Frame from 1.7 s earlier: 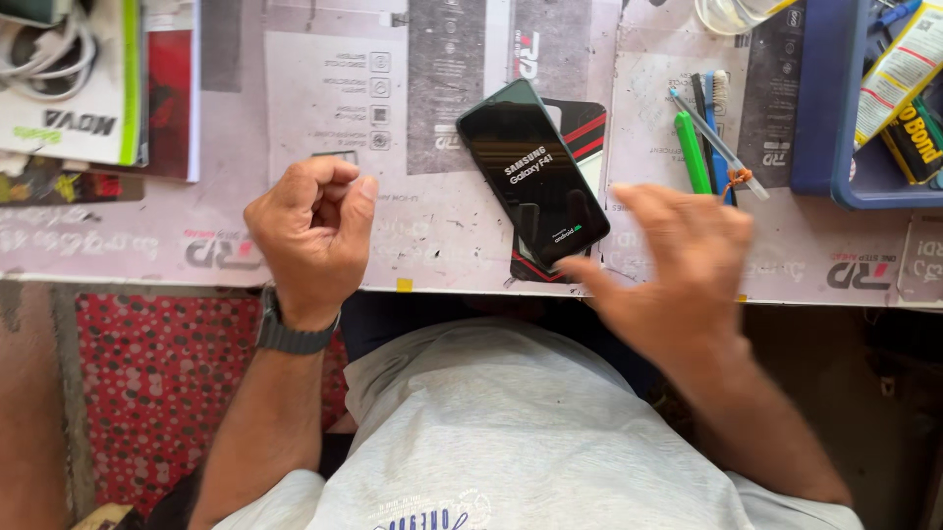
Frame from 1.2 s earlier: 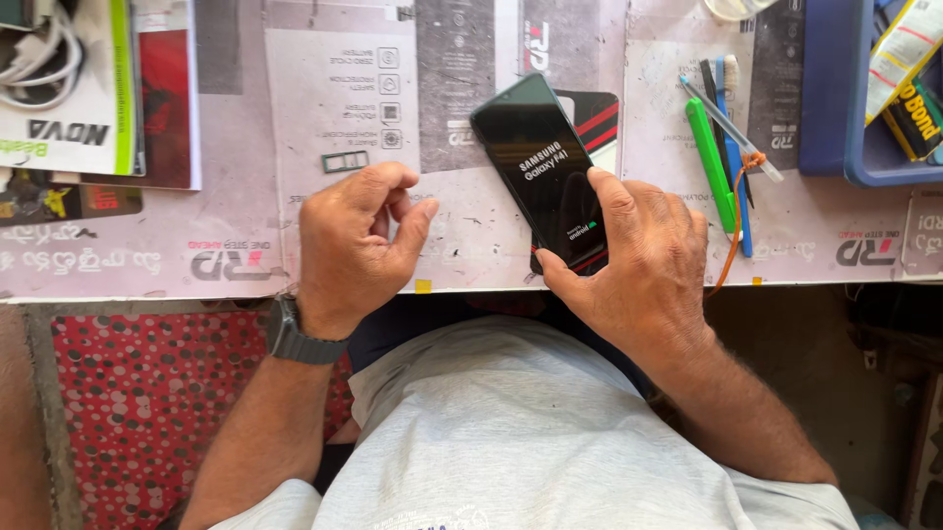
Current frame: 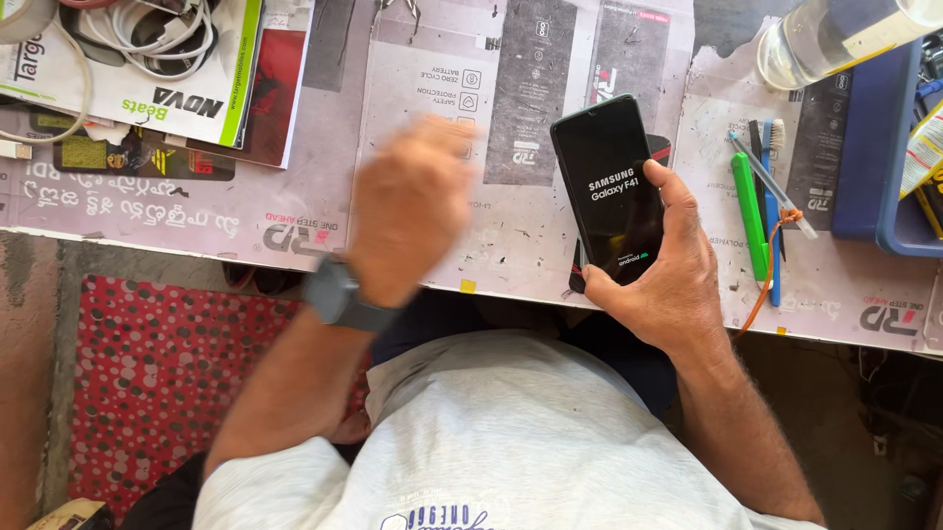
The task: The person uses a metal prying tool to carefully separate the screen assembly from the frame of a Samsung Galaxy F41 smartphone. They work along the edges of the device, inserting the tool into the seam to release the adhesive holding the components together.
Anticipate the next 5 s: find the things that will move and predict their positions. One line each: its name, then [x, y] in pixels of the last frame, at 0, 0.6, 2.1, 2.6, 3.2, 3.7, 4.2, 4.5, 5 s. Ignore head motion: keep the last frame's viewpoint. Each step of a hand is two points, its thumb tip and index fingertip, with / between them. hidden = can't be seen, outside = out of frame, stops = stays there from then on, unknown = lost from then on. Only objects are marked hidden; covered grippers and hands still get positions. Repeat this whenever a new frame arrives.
left hand: [474, 167]/[474, 141] [506, 196]/[496, 202] [537, 182]/[529, 191] [530, 176]/[524, 186] [516, 168]/[531, 154] [544, 204]/[551, 185] [528, 161]/[528, 175] [538, 166]/[533, 186] [538, 168]/[535, 191]
right hand: [588, 268]/[654, 164] [603, 302]/[624, 170] [572, 298]/[650, 183] [573, 291]/[648, 179] [575, 291]/[646, 177] [581, 288]/[650, 172] [584, 292]/[648, 174] [585, 290]/[651, 173] [575, 290]/[645, 178]

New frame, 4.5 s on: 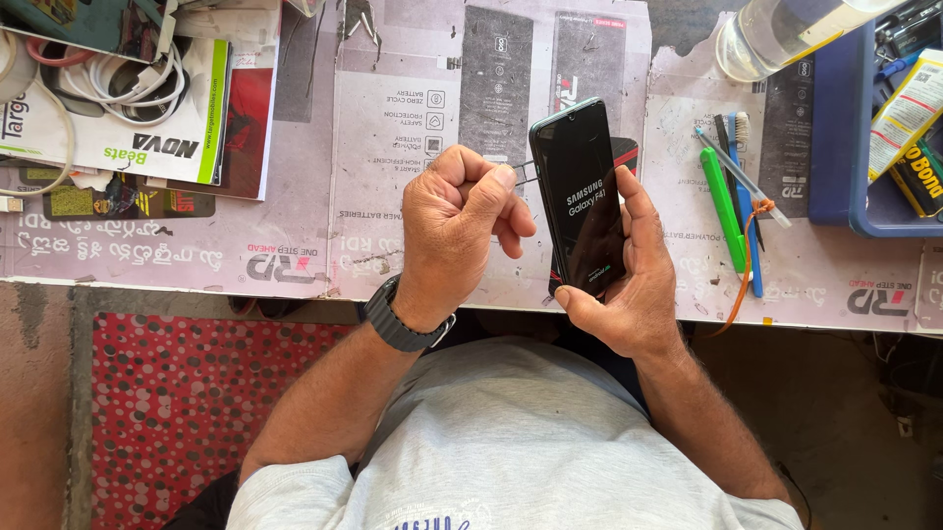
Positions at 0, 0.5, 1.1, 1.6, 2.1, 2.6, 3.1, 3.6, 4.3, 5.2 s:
Samsung Galaxy F41 smartphone: [582, 199] [573, 201] [586, 192] [579, 203] [588, 228] [588, 228] [581, 229] [575, 226] [571, 220] [566, 178]
small SIM card tray: [520, 174] [516, 174] [410, 180] [365, 185] stops
left hand: [504, 170]/[502, 191] [505, 172]/[504, 196] [385, 171]/[411, 164] [507, 190]/[500, 105] [576, 201]/[556, 173] [571, 197]/[550, 173] [558, 190]/[537, 174] [560, 207]/[538, 168] [551, 186]/[542, 170] [588, 299]/[601, 295]
right hand: [566, 289]/[621, 168] [557, 289]/[616, 173] [567, 279]/[622, 161] [584, 300]/[600, 171] [585, 296]/[585, 187] [592, 290]/[581, 177] [589, 287]/[574, 181] [594, 286]/[562, 192] [599, 257]/[565, 180] [596, 223]/[577, 167]

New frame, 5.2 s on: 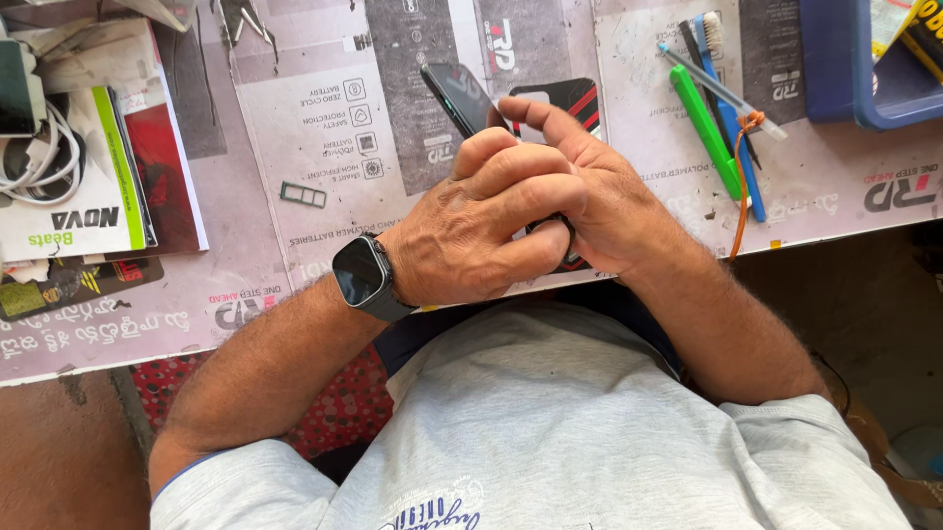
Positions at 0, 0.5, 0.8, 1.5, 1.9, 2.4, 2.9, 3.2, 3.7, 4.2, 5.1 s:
Samsung Galaxy F41 smartphone: [483, 125] [555, 138] [560, 145] [499, 146] [492, 180] [536, 189] [535, 195] [537, 191] [536, 193] [537, 189] [542, 179]
left hand: [539, 250]/[543, 245] [522, 260]/[538, 257] [517, 259]/[528, 262] [555, 282]/[548, 280] [571, 307]/[562, 290] [572, 315]/[570, 304] [550, 281]/[542, 283] [555, 305]/[552, 286] [558, 313]/[558, 299] [549, 312]/[552, 301] [541, 299]/[540, 293]
right hand: [528, 167]/[502, 108] [583, 138]/[564, 95] [603, 164]/[584, 109] [561, 164]/[514, 150] [535, 162]/[496, 150] [520, 149]/[490, 110] [514, 139]/[495, 117] [513, 136]/[492, 117] [517, 136]/[498, 114] [524, 131]/[507, 108] [534, 116]/[519, 94]

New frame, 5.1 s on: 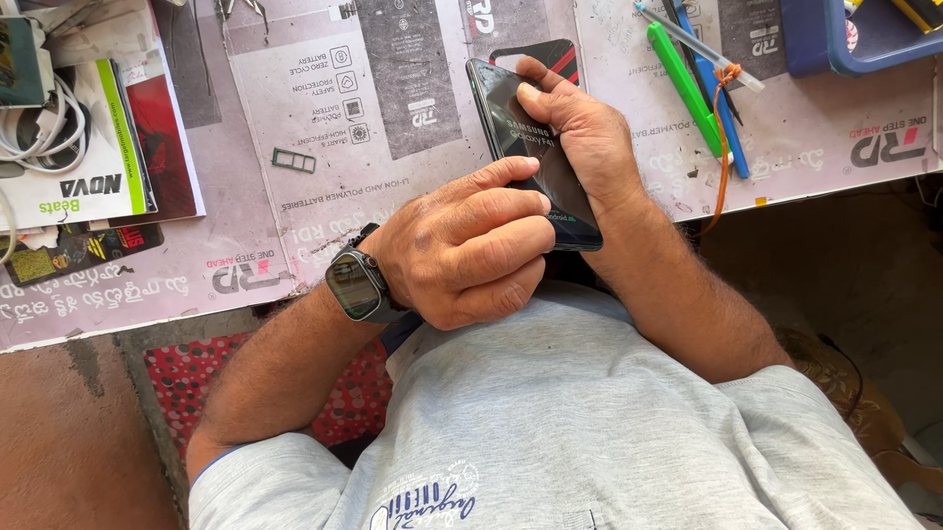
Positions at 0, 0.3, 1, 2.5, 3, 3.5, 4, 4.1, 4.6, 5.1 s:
Samsung Galaxy F41 smartphone: [538, 150] [540, 151] [541, 139] [512, 187] stops
left hand: [536, 272]/[533, 265] [538, 260]/[532, 258] [548, 245]/[541, 255] [474, 152]/[462, 158] [471, 163]/[465, 173] [492, 154]/[460, 155] [506, 181]/[445, 151] [508, 180]/[441, 151] [511, 179]/[449, 144] [504, 171]/[443, 140]
right hand: [532, 87]/[517, 66] [538, 83]/[525, 63] [540, 71]/[527, 43] [521, 240]/[484, 107] [502, 240]/[482, 115] [516, 241]/[482, 108] [521, 243]/[484, 113] [521, 243]/[484, 115] [525, 240]/[482, 118] [527, 234]/[484, 122]

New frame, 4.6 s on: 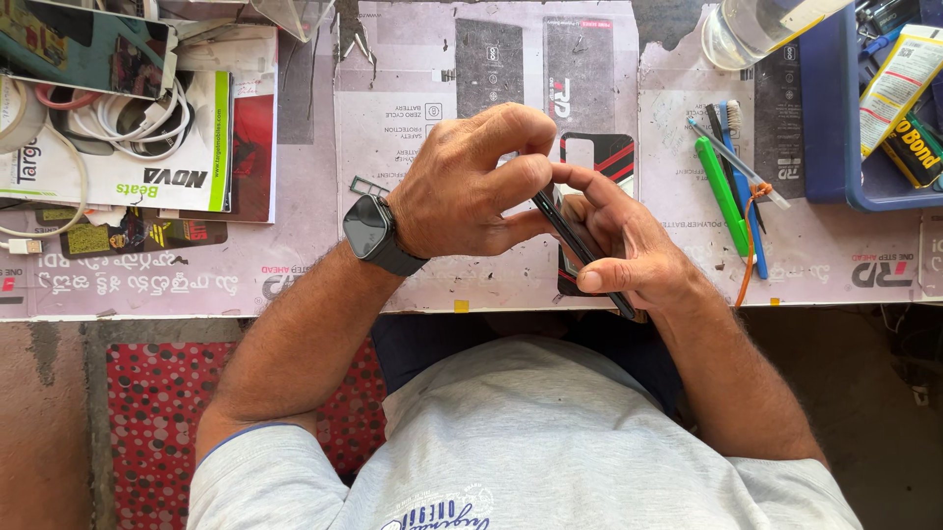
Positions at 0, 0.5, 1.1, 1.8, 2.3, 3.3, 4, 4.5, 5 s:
Samsung Galaxy F41 smartphone: [576, 237] [576, 235] [580, 235] [540, 133] [546, 131] [585, 162] stops
left hand: [575, 225]/[534, 186] [566, 218]/[528, 182] [581, 240]/[574, 216] [587, 271]/[593, 252] [594, 269]/[603, 269] [531, 162]/[564, 103] [529, 167]/[568, 119] [524, 160]/[566, 123] [523, 154]/[559, 124]
right hand: [586, 278]/[544, 172] [590, 273]/[543, 175] [596, 185]/[544, 153] [573, 165]/[545, 127] [579, 162]/[544, 131] [553, 219]/[601, 105] [541, 212]/[620, 113] [543, 210]/[619, 118] [542, 209]/[612, 118]

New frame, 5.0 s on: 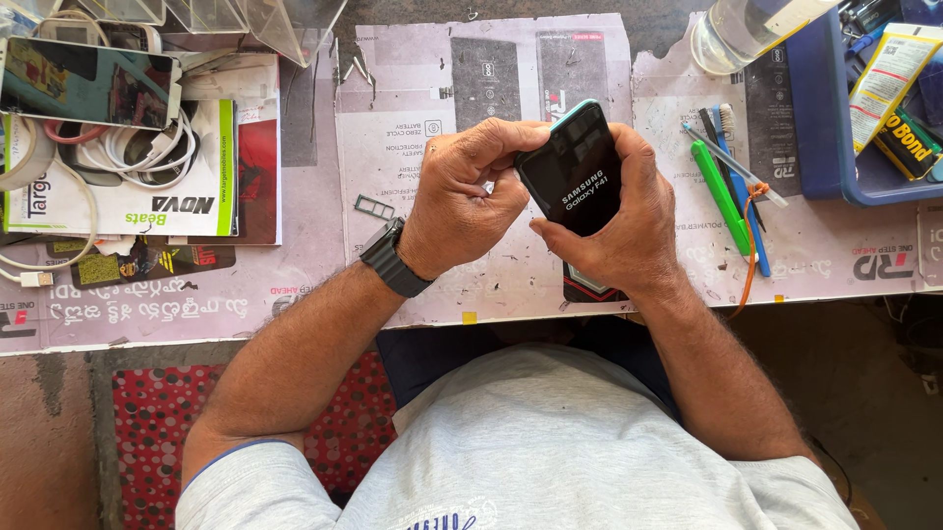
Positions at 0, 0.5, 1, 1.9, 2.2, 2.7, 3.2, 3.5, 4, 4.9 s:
Samsung Galaxy F41 smartphone: [572, 172] [570, 173] [587, 182] [596, 202] [599, 199] [598, 209] [590, 199] [583, 206] [576, 212] [571, 219]
left hand: [514, 170]/[546, 140] [513, 168]/[544, 144] [521, 189]/[563, 136] [526, 218]/[588, 136] [531, 206]/[600, 128] [531, 212]/[596, 141] [527, 207]/[590, 134] [542, 206]/[585, 144] [534, 204]/[576, 156] [534, 184]/[567, 165]
right hand: [534, 222]/[596, 133] [532, 223]/[596, 133] [554, 234]/[607, 135] [575, 255]/[601, 151] [576, 254]/[604, 147] [577, 262]/[601, 153] [569, 252]/[595, 146] [563, 253]/[588, 152] [562, 254]/[582, 157] [569, 271]/[576, 161]

